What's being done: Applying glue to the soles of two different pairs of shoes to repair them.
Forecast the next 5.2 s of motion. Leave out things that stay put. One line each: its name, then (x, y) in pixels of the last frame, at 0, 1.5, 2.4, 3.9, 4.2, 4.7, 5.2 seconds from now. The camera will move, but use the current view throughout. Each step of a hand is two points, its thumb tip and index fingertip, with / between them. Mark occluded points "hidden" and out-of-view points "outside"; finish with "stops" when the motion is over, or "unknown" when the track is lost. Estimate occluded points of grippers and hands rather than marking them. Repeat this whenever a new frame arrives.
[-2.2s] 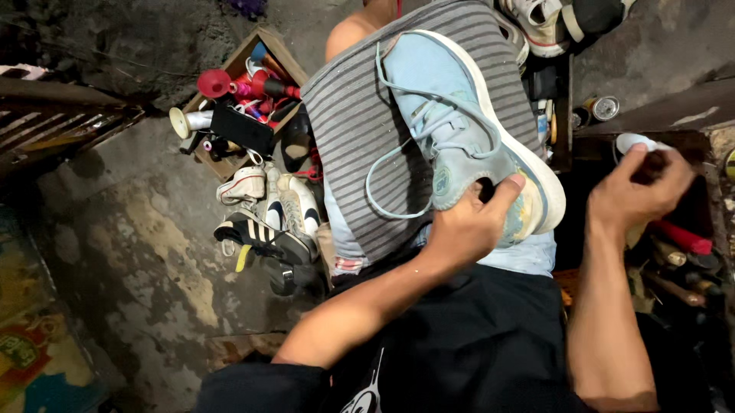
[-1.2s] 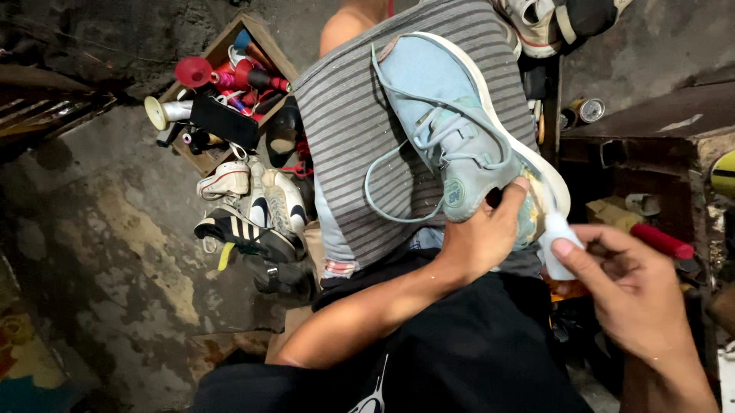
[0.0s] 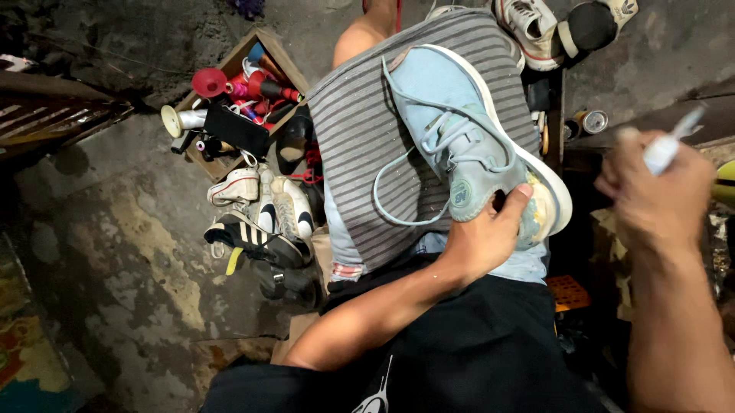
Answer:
light blue sneaker: (473, 147) (470, 150) (471, 154) (468, 170) (461, 173) (476, 170) (470, 175)
small white glue bottle: (663, 150) (556, 242) (618, 224) (559, 205) (557, 213) (553, 179) (549, 180)
left hand: (525, 186)/(516, 162) (524, 188)/(515, 175) (514, 199)/(509, 175) (492, 225)/(488, 210) (491, 226)/(485, 232) (452, 234)/(431, 249) (473, 141)/(416, 54)
right hand: (612, 133)/(613, 155) (559, 243)/(549, 233) (597, 239)/(589, 215) (516, 213)/(513, 192) (504, 214)/(513, 192) (507, 172)/(513, 165) (503, 176)/(512, 167)

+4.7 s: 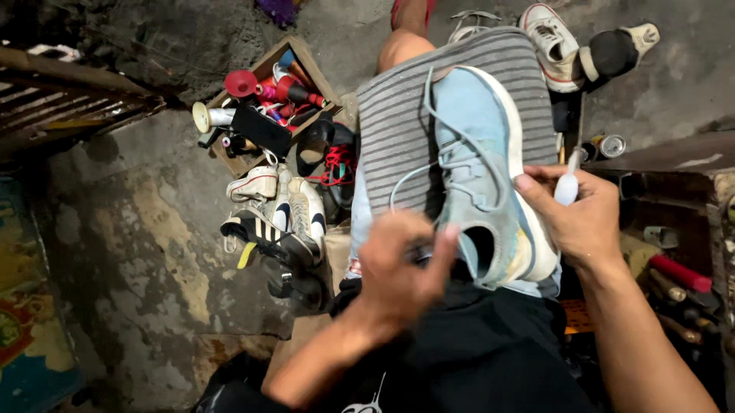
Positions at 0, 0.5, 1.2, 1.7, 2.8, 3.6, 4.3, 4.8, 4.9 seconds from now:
light blue sneaker: (491, 174) (486, 179) (479, 191) (465, 200) (468, 203) (466, 205) (475, 212) stops
small white glue bottle: (566, 187) (559, 187) (561, 201) (518, 236) (514, 235) (575, 204) (534, 184) stops
left hand: (467, 226)/(445, 241) (491, 145)/(442, 61) (485, 152)/(444, 80) (480, 173)/(436, 110) (483, 173)/(437, 112) (466, 180)/(434, 113) (472, 165)/(439, 124) (470, 173)/(447, 121) (473, 171)/(446, 121)
right hand: (522, 178)/(528, 172) (517, 182)/(526, 175) (560, 204)/(556, 176) (517, 240)/(509, 229) (513, 231)/(505, 230) (546, 217)/(546, 199) (493, 181)/(499, 175) stops

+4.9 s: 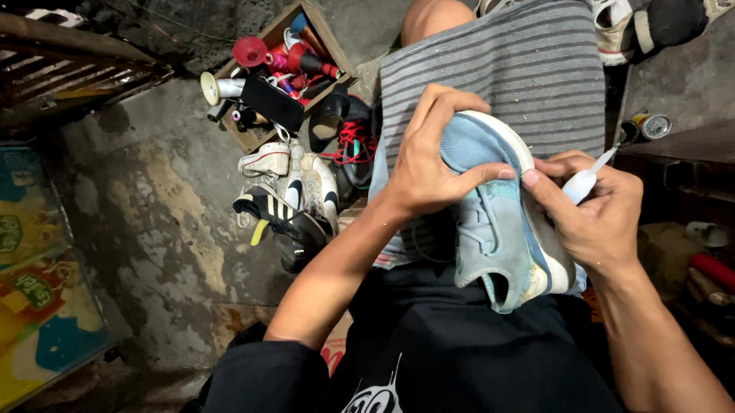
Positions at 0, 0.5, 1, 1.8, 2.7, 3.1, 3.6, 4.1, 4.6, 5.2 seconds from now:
light blue sneaker: (508, 212) (507, 211) (506, 211) (516, 215) (534, 217) (549, 229) (533, 227) (560, 248) (585, 247) (612, 183)
small white glue bottle: (581, 184) (582, 185) (583, 187) (630, 170) (676, 180) stops
left hand: (515, 173)/(486, 112) (516, 169)/(483, 114) (515, 161)/(483, 112) (513, 154)/(485, 110) (528, 154)/(504, 107) (528, 167)/(532, 116) (535, 178)/(536, 131) (555, 203)/(557, 162) (594, 190)/(600, 146) (480, 238)/(482, 165)
right hand: (528, 175)/(535, 168) (527, 175)/(534, 171) (529, 175)/(533, 171) (583, 158)/(589, 145) (684, 179)/(684, 191) (609, 179)/(619, 158) (557, 187)/(581, 164) (587, 211)/(605, 163) (623, 179)/(631, 123) outside

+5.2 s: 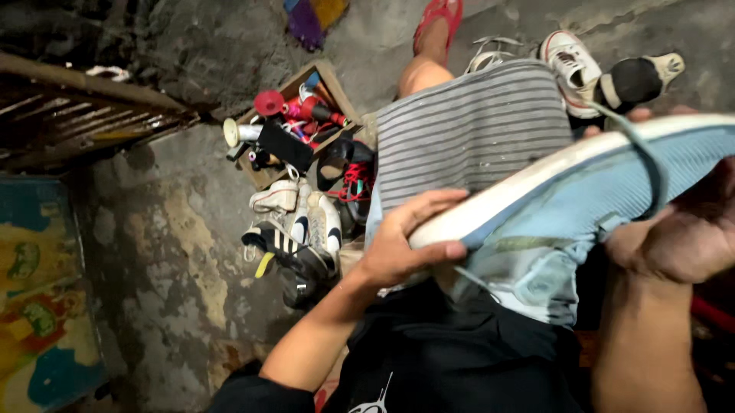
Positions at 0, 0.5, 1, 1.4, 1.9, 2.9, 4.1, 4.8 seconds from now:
light blue sneaker: (568, 206) (504, 197) (489, 164) (475, 222) (481, 228) (478, 224) stops
left hand: (461, 254)/(463, 193) (421, 162)/(406, 129) (431, 152)/(371, 112) (465, 250)/(471, 236) (484, 247)/(486, 244) (486, 242)/(493, 237) (489, 231)/(493, 203) (488, 231)/(494, 201)
right hand: (734, 172)/(706, 125) (609, 228)/(621, 181) (557, 238)/(569, 208) (522, 279)/(515, 231) (517, 238)/(511, 226) (503, 225)/(512, 234) (500, 195)/(509, 187) (494, 187)/(500, 192)

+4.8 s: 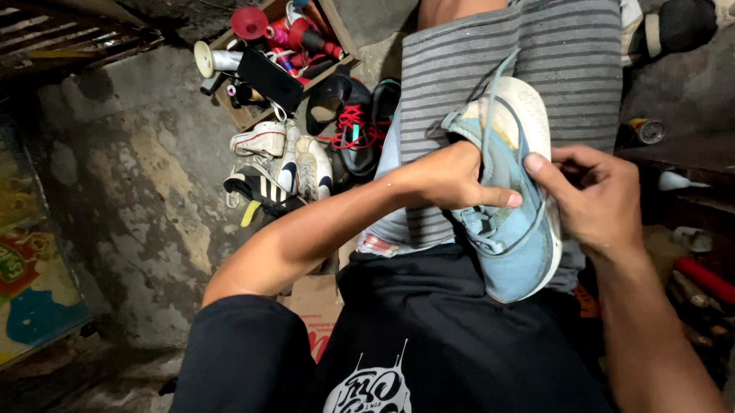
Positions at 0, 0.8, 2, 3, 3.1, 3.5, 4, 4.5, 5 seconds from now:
light blue sneaker: (511, 189) (540, 200) (531, 198) (529, 195) (531, 197) stops
left hand: (519, 201)/(526, 165) (503, 238)/(520, 216) (496, 253)/(512, 240) (492, 253)/(514, 244) (494, 251)/(512, 243) (492, 250)/(516, 240) (500, 247)/(519, 242) (507, 242)/(519, 226) (508, 242)/(521, 228)
right hand: (532, 150)/(537, 155) (594, 294)/(568, 309) (563, 249)/(565, 242) (557, 199)/(566, 228) (551, 181)/(572, 230) (555, 213)/(564, 201) (544, 148)/(567, 172) (538, 124)/(561, 165) (533, 107)/(572, 164)

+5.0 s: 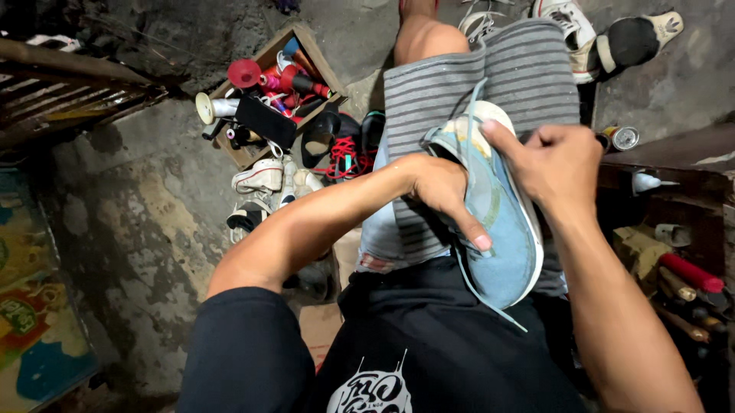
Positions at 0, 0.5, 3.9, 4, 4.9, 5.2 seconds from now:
light blue sneaker: (491, 204) (493, 205) (239, 293) stops
black high-heeled shoe: (318, 138) (318, 138) (318, 138) (318, 138) (287, 110) (437, 137)
left hand: (481, 243)/(496, 231) (482, 245)/(498, 234) (308, 191)/(297, 186) (330, 161)/(316, 157) (179, 124)/(206, 133) (318, 88)/(345, 98)
right hand: (489, 121)/(530, 168) (510, 163)/(522, 172) unknown

